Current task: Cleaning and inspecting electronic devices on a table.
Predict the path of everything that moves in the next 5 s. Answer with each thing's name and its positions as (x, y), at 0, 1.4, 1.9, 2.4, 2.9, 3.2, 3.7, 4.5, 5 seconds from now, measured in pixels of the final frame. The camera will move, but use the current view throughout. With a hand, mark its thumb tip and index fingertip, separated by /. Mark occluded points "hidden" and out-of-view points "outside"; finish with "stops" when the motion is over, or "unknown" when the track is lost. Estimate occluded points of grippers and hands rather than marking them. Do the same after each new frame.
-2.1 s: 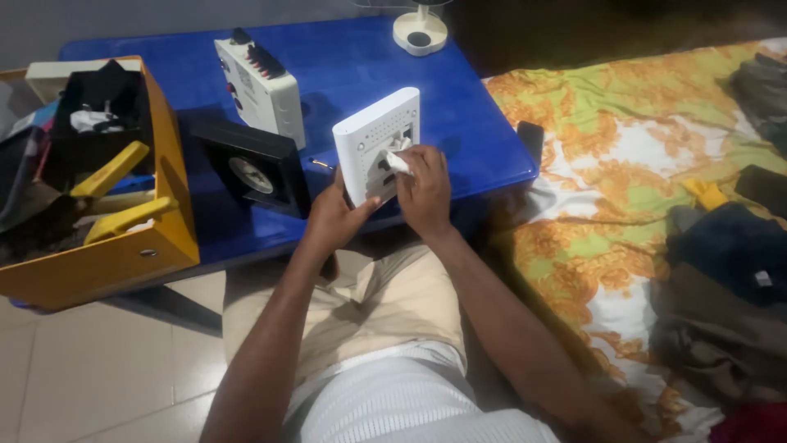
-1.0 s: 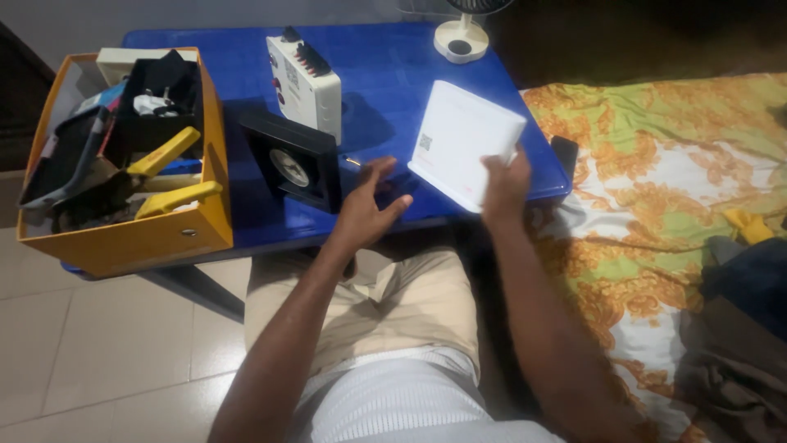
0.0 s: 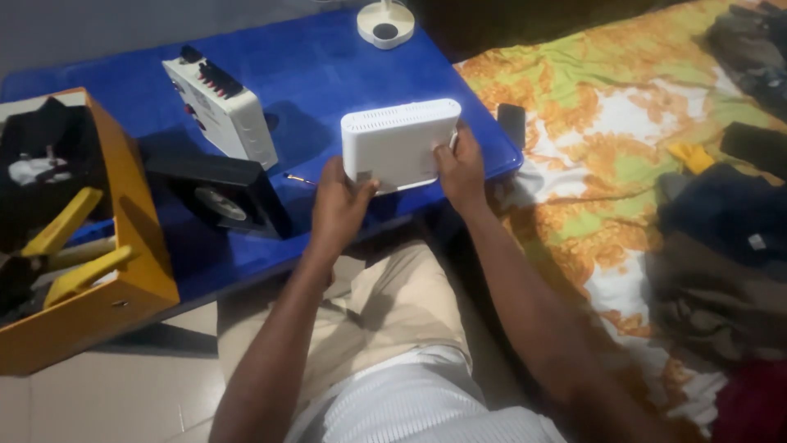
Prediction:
white router: (401, 145) (474, 167) (484, 161) (492, 161) (486, 161) (484, 165) (483, 168) stops
left hand: (375, 182)/(355, 164) (433, 192)/(442, 162) (438, 193)/(452, 159) (449, 196)/(461, 159) (442, 197)/(458, 164) (441, 199)/(455, 167) (441, 201)/(452, 172) stops
right hand: (437, 145)/(434, 127) (518, 210)/(551, 169) (515, 216)/(550, 189) (517, 215)/(561, 191) (513, 211)/(546, 196) (516, 216)/(545, 196) (516, 216)/(547, 192) (513, 219)/(546, 188) (511, 218)/(539, 191)

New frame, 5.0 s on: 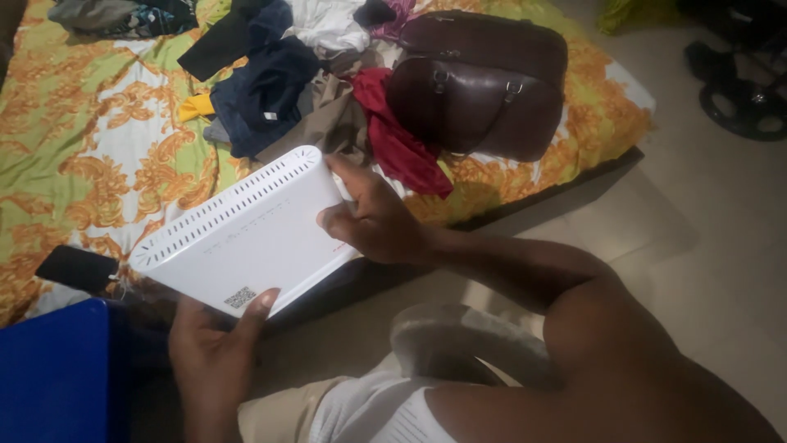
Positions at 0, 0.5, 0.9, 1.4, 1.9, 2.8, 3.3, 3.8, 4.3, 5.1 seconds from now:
white router: (248, 231) (254, 233) (251, 239) (225, 244) (156, 286) outside outside outside outside outside
white cleaning wipe: hidden hidden hidden hidden hidden (98, 380) outside outside outside (119, 397)
left hand: (269, 296)/(236, 270) (273, 296)/(237, 272) (273, 299)/(240, 275) (247, 307)/(198, 278) (176, 347)/(126, 335) outside outside outside outside outside
right hand: (326, 217)/(305, 180) (329, 218)/(302, 178) (324, 219)/(304, 187) (298, 222)/(272, 172) (244, 257)/(215, 207) (97, 423)/(57, 389) outside outside outside (135, 425)/(87, 409)

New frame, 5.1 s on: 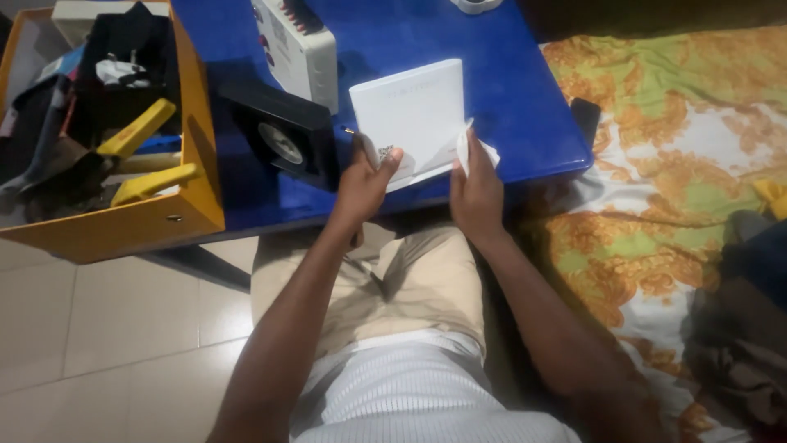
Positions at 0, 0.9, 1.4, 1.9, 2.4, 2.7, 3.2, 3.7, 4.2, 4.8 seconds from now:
white router: (411, 123) (417, 120) (424, 122) (427, 128) (402, 129) (403, 134) (406, 135) (404, 134) (410, 135) (422, 146)
white cleaning wipe: (476, 149) (420, 178) (484, 183) (471, 174) (456, 170) (445, 178) (413, 198) (427, 193) (453, 183) (499, 108)
left hand: (397, 152)/(363, 131) (400, 155)/(396, 172) (397, 152)/(394, 153) (416, 144)/(403, 119) (378, 143)/(393, 169) (376, 149)/(382, 184) (385, 149)/(392, 159) (386, 152)/(391, 176) (389, 147)/(370, 134) (385, 144)/(382, 138)
right hand: (455, 163)/(472, 133) (418, 198)/(409, 183) (497, 156)/(486, 139) (443, 179)/(469, 156) (458, 177)/(450, 154) (457, 182)/(439, 164) (409, 210)/(408, 190) (420, 201)/(425, 186) (451, 181)/(449, 178) (513, 110)/(510, 95)

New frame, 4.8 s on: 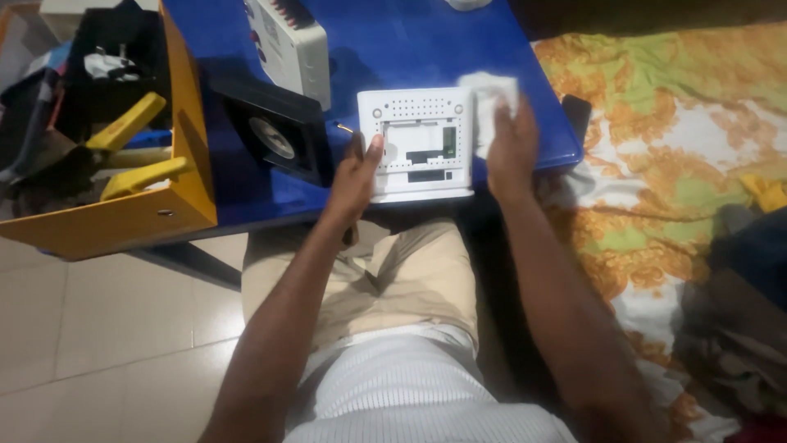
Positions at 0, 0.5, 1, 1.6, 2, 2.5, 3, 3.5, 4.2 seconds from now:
white router: (416, 143) (408, 138) (406, 142) (413, 150) (413, 140) (412, 146) (389, 156) (391, 156) (426, 183)
white cleaning wipe: (491, 105) (461, 148) (444, 95) (436, 104) (467, 132) (469, 147) (407, 153) (387, 196) (449, 116)
left hand: (378, 140)/(376, 135) (369, 135)/(367, 128) (371, 137)/(374, 141) (378, 140)/(380, 136) (366, 132)/(377, 136) (357, 150)/(405, 141) (343, 162)/(399, 147) (345, 164)/(420, 156) (409, 172)/(393, 141)
right hand: (505, 106)/(501, 92) (446, 178)/(460, 141) (398, 147)/(420, 94) (436, 113)/(434, 97) (462, 146)/(473, 119) (463, 151)/(454, 137) (401, 188)/(398, 152) (399, 226)/(388, 193) (453, 164)/(444, 121)

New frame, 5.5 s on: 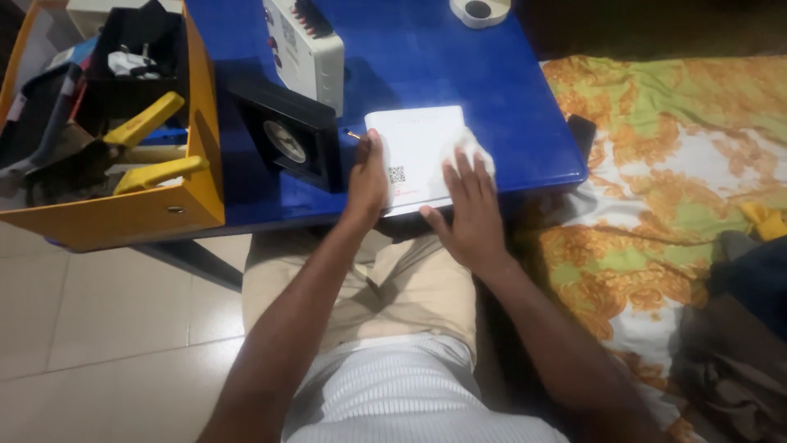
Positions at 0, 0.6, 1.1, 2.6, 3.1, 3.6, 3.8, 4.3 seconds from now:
white router: (419, 158) (423, 155) (417, 158) (415, 154) (429, 147) (420, 148) (425, 143) (449, 172)
white cleaning wipe: (471, 160) (428, 172) (456, 167) (453, 155) (411, 152) (440, 132) (440, 164) hidden
left hand: (371, 135)/(378, 133) (371, 137)/(372, 135) (364, 134)/(370, 133) (362, 133)/(379, 143) (341, 127)/(410, 127) (362, 129)/(413, 114) (411, 137)/(404, 118) (426, 178)/(410, 134)
right hand: (421, 208)/(441, 164) (383, 244)/(393, 188) (392, 226)/(430, 164) (408, 198)/(449, 148) (371, 231)/(383, 163) (386, 206)/(430, 132) (398, 216)/(437, 151) (476, 146)/(489, 125)

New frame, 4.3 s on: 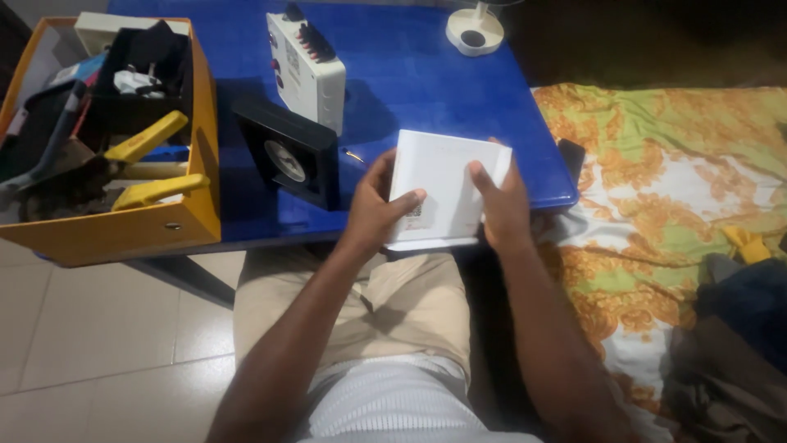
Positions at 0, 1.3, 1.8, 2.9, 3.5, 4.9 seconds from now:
white router: (445, 188) (441, 143) (422, 78) (386, 20) (388, 18) outside
white cleaning wipe: hidden (473, 195) (457, 128) (419, 57) (422, 63) (345, 99)
left hand: (422, 195)/(407, 152) (405, 163)/(383, 122) (406, 175)/(393, 140) (411, 202)/(404, 189) (409, 190)/(402, 175) (397, 190)/(387, 168)
right hand: (472, 164)/(483, 144) (459, 176)/(470, 166) (446, 106)/(457, 101) (406, 39)/(419, 45) (409, 46)/(424, 39) (308, 106)/(345, 77)

